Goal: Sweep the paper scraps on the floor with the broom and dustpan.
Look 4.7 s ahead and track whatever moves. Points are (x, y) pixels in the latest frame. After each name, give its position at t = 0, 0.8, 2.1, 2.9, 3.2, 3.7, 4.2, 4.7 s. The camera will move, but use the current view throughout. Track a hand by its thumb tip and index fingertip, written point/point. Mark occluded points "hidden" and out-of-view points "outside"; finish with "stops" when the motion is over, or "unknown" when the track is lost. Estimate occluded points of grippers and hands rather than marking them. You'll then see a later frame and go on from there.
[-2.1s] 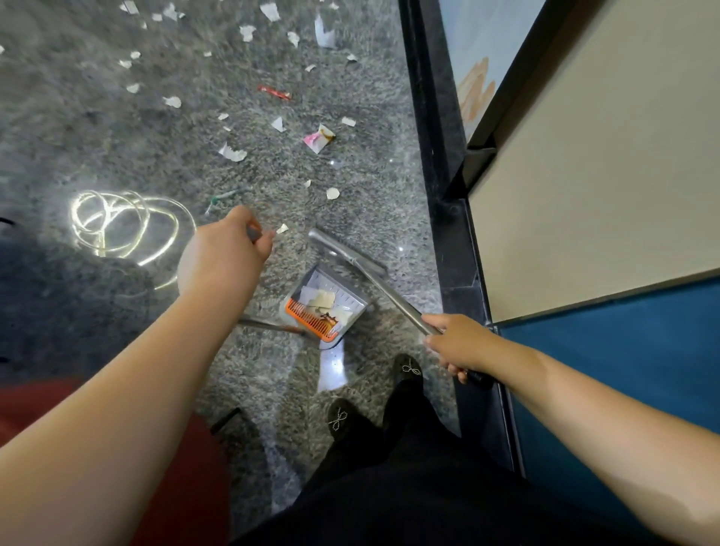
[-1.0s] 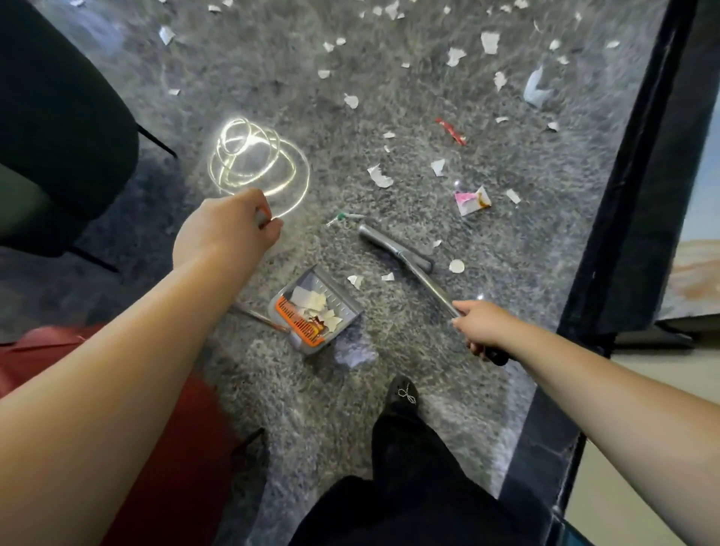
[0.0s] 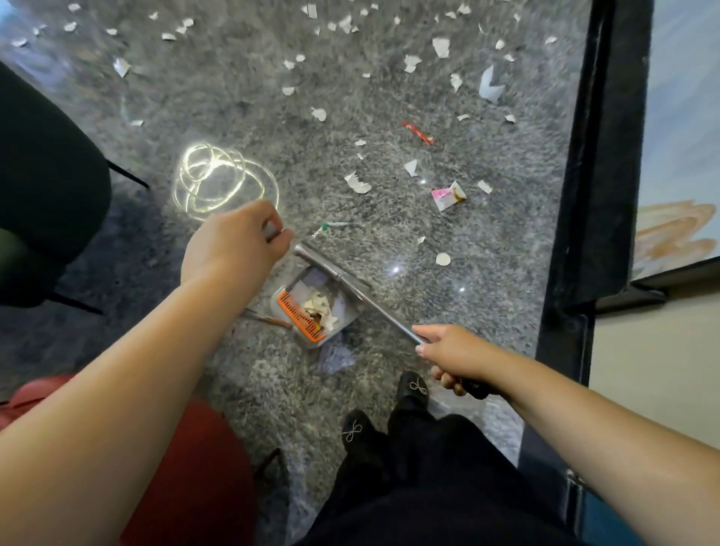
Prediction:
grey broom with metal handle: (362, 295) (501, 211) (401, 158) (305, 166) (266, 177) (292, 139) (357, 68) (362, 44)
grey dustpan with orange comb: (317, 305) (447, 211) (356, 172) (231, 160) (218, 163) (241, 131) (295, 62) (306, 35)
small green wrapper: (327, 227) hidden hidden (313, 223) (301, 222) (280, 221) (308, 186) (314, 184)
round white paper scrap: (443, 259) (443, 259) (379, 180) (249, 165) (239, 166) (251, 145) (305, 74) (317, 43)
left hand: (289, 224)/(274, 229) (439, 130)/(422, 132) (285, 88)/(271, 91) (200, 83)/(189, 88) (188, 84)/(177, 90) (205, 51)/(193, 56) outside outside
right hand: (422, 344)/(414, 320) (541, 248)/(535, 238) (450, 186)/(441, 180) (332, 194)/(327, 196) (309, 192)/(305, 191) (336, 157)/(333, 155) (392, 87)/(389, 87) (387, 62)/(386, 72)

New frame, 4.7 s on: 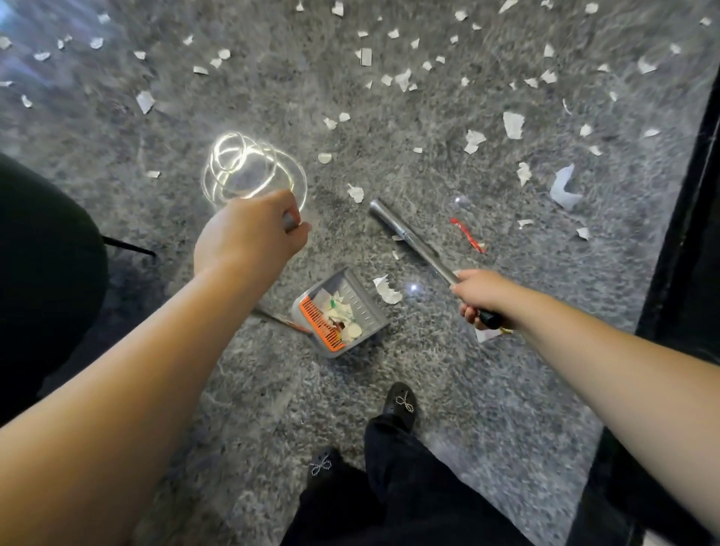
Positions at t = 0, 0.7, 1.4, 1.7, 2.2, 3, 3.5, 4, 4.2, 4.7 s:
grey broom with metal handle: (419, 248) (347, 326) (462, 296) (541, 251) (547, 228) (449, 251) (538, 283) (646, 340) (656, 340) (586, 311)
grey dustpan with orange comb: (339, 313) (308, 328) (369, 291) (438, 248) (479, 207) (431, 220) (494, 231) (573, 259) (584, 260) (577, 258)
pink and white wrapper: (488, 333) (488, 333) (488, 333) (488, 333) (488, 333) (488, 333) (488, 333) (488, 333) (488, 333) (479, 321)
red strip wrapper: (467, 235) (467, 235) (467, 235) (467, 235) (467, 235) (400, 259) (454, 255) (481, 273) stops
small green wrapper: (334, 303) hidden hidden (425, 235) (467, 194) hidden hidden hidden hidden hidden
rectangular white paper scrap: (536, 319) (536, 319) (536, 319) (536, 319) (536, 319) (536, 319) (536, 319) (536, 319) (536, 319) (496, 303)
left hand: (306, 218)/(289, 219) (305, 213)/(289, 214) (370, 201)/(353, 194) (461, 151)/(444, 144) (500, 118)/(483, 112) (479, 119)/(464, 116) (550, 150)/(537, 141) (665, 195)/(656, 185) (680, 193)/(664, 184) (645, 202)/(631, 192)
right hand: (450, 290)/(446, 289) (384, 393)/(383, 375) (487, 376)/(482, 358) (565, 313)/(569, 297) (569, 283)/(557, 288) (461, 313)/(451, 303) (543, 349)/(547, 340) (646, 394)/(644, 387) (647, 388)/(637, 381) (557, 364)/(559, 354)

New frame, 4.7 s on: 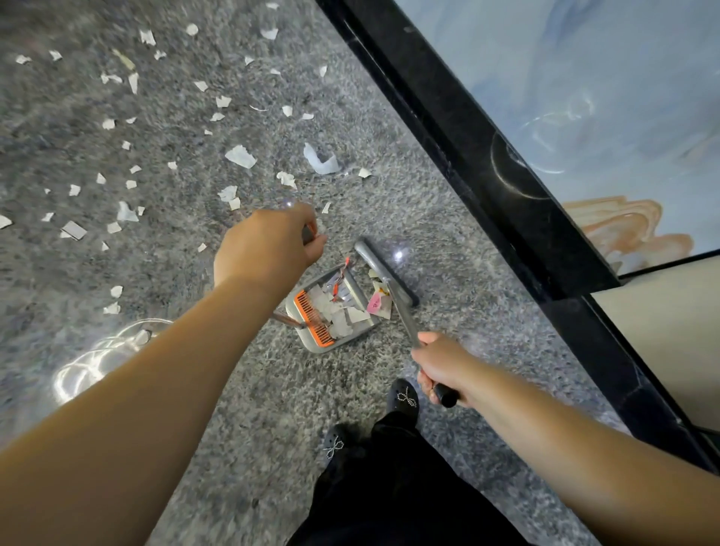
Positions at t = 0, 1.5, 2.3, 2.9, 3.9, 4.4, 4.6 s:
grey broom with metal handle: (394, 292) (320, 199) (360, 85) (312, 113) (246, 133) (233, 126) (228, 114)
grey dustpan with orange comb: (333, 310) (220, 223) (250, 99) (243, 104) (189, 136) (122, 149) (117, 149)
pink and white wrapper: (379, 303) (296, 255) (301, 228) (309, 217) (292, 230) (253, 235) (244, 236)
red strip wrapper: (340, 279) (235, 243) (246, 194) (244, 196) (236, 204) (190, 219) (180, 224)
curved bluish-white paper scrap: (321, 162) (321, 162) (321, 162) (300, 152) (215, 133) (159, 105) (159, 105)
left hand: (321, 231)/(307, 236) (140, 150)/(127, 162) (208, 12)/(194, 15) (195, 38)/(180, 44) (124, 66)/(111, 74) (29, 72)/(15, 83) (30, 77)/(17, 88)
right hand: (417, 354)/(416, 332) (359, 226)/(361, 216) (381, 103)/(380, 104) (341, 149)/(341, 148) (291, 157)/(294, 154) (264, 144)/(269, 141) (257, 127)/(262, 124)

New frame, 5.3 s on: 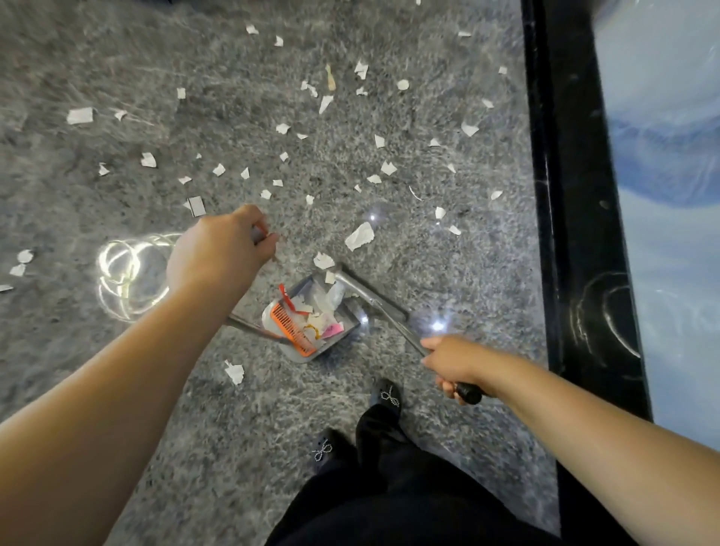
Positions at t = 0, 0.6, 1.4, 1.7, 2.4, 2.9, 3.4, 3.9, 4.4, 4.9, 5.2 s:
grey broom with metal handle: (382, 308) (346, 342) (379, 221) (370, 216) (359, 245) (321, 317) (328, 288) (306, 321) (397, 245) (515, 172) (509, 168)
grey dustpan with orange comb: (311, 320) (286, 349) (269, 296) (270, 280) (267, 289) (262, 322) (257, 325) (258, 332) (338, 270) (462, 165) (482, 144)
pink and white wrapper: (331, 330) (305, 361) (291, 305) (293, 289) (288, 298) (286, 328) (279, 335) (283, 339) (355, 288) (475, 182) (492, 159)
red strip wrapper: (289, 301) (274, 323) (259, 273) (260, 262) (257, 273) (245, 315) (241, 303) (238, 317) (324, 247) (455, 143) (475, 124)
curved bluish-white paper scrap: (328, 297) (294, 338) (278, 286) (279, 272) (275, 282) hidden hidden hidden hidden hidden hidden
large white paper scrap: (359, 236) (359, 236) (359, 236) (357, 239) (346, 252) (330, 275) (310, 301) hidden hidden hidden hidden
left hand: (274, 230)/(255, 233) (269, 246)/(249, 250) (208, 216)/(188, 226) (205, 218)/(188, 227) (211, 220)/(195, 227) (219, 226)/(203, 233) (220, 231)/(203, 236) (222, 237)/(205, 241) (305, 197)/(286, 196) (457, 93)/(441, 92) (499, 67)/(484, 64)
right hand: (428, 364)/(416, 348) (403, 410)/(399, 373) (423, 262)/(418, 248) (411, 248)/(418, 252) (418, 300)/(409, 277) (399, 384)/(388, 358) (382, 349)/(379, 327) (372, 383)/(368, 355) (442, 312)/(444, 291) (552, 219)/(549, 207) (548, 208)/(536, 210)

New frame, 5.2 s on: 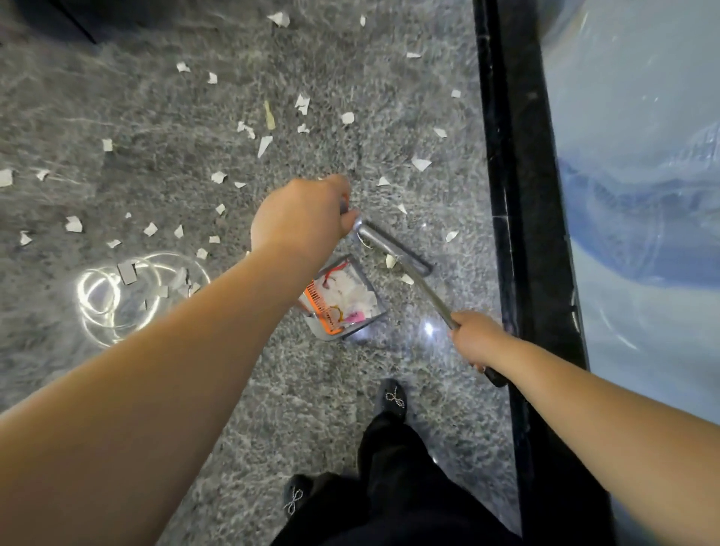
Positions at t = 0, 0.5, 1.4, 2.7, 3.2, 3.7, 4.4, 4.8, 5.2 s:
grey broom with metal handle: (414, 276) (373, 312) (425, 289) outside outside outside outside outside outside
grey dustpan with orange comb: (341, 298) (328, 302) (342, 301) outside outside outside outside hidden hidden
pink and white wrapper: (354, 317) (347, 320) (359, 320) outside outside outside hidden hidden hidden
red strip wrapper: (332, 274) (318, 280) (331, 281) outside outside outside outside hidden hidden
left hand: (354, 203)/(334, 201) (343, 195)/(326, 196) (331, 203)/(310, 203) outside outside outside unknown
right hand: (455, 331)/(447, 324) (400, 385)/(400, 369) (448, 356)/(451, 333) (49, 480)/(40, 474) outside outside outside outside outside

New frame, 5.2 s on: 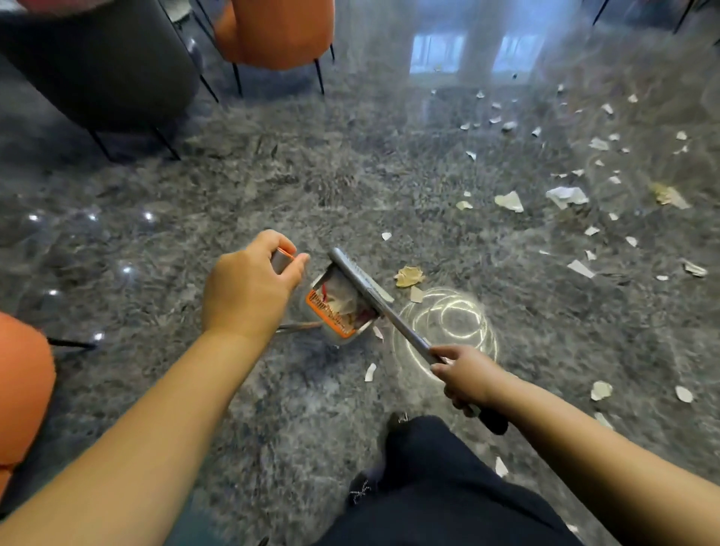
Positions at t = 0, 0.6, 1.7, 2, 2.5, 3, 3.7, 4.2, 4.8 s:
grey broom with metal handle: (388, 312) (379, 132) outside outside outside outside outside outside outside
grey dustpan with orange comb: (344, 303) (348, 85) outside outside outside outside outside outside outside
red strip wrapper: (326, 289) (336, 79) outside outside outside outside outside outside outside
left hand: (306, 263)/(293, 266) (319, 52)/(309, 57) outside outside outside outside outside outside outside
right hand: (433, 373)/(426, 354) (408, 158)/(404, 158) (426, 2)/(422, 9) outside outside outside outside outside outside

